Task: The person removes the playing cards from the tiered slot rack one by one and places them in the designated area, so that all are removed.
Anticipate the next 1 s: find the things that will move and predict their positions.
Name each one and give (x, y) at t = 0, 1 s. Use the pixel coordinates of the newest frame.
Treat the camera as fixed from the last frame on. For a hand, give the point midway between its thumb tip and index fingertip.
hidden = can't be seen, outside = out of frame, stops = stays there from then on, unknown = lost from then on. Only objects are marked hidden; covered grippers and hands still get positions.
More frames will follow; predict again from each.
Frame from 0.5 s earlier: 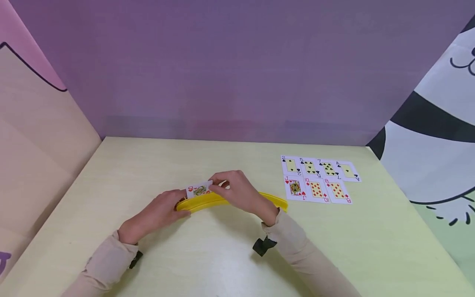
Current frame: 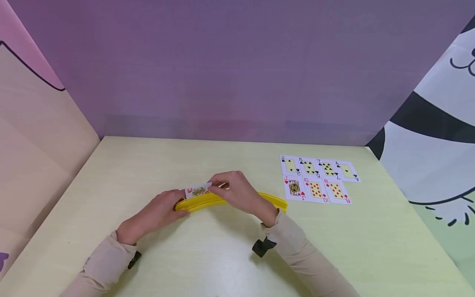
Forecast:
queen of hearts playing card: (199, 191) (207, 181)
right hand: (217, 188) (226, 178)

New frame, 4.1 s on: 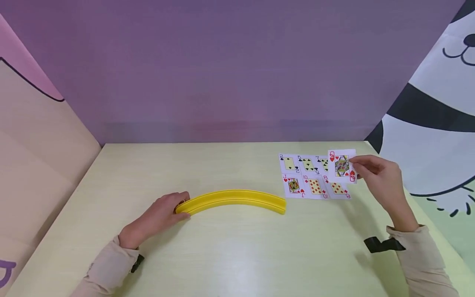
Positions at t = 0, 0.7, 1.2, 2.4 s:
queen of hearts playing card: (342, 166) (357, 175) (359, 185) (358, 189)
right hand: (357, 161) (368, 170) (369, 179) (367, 184)

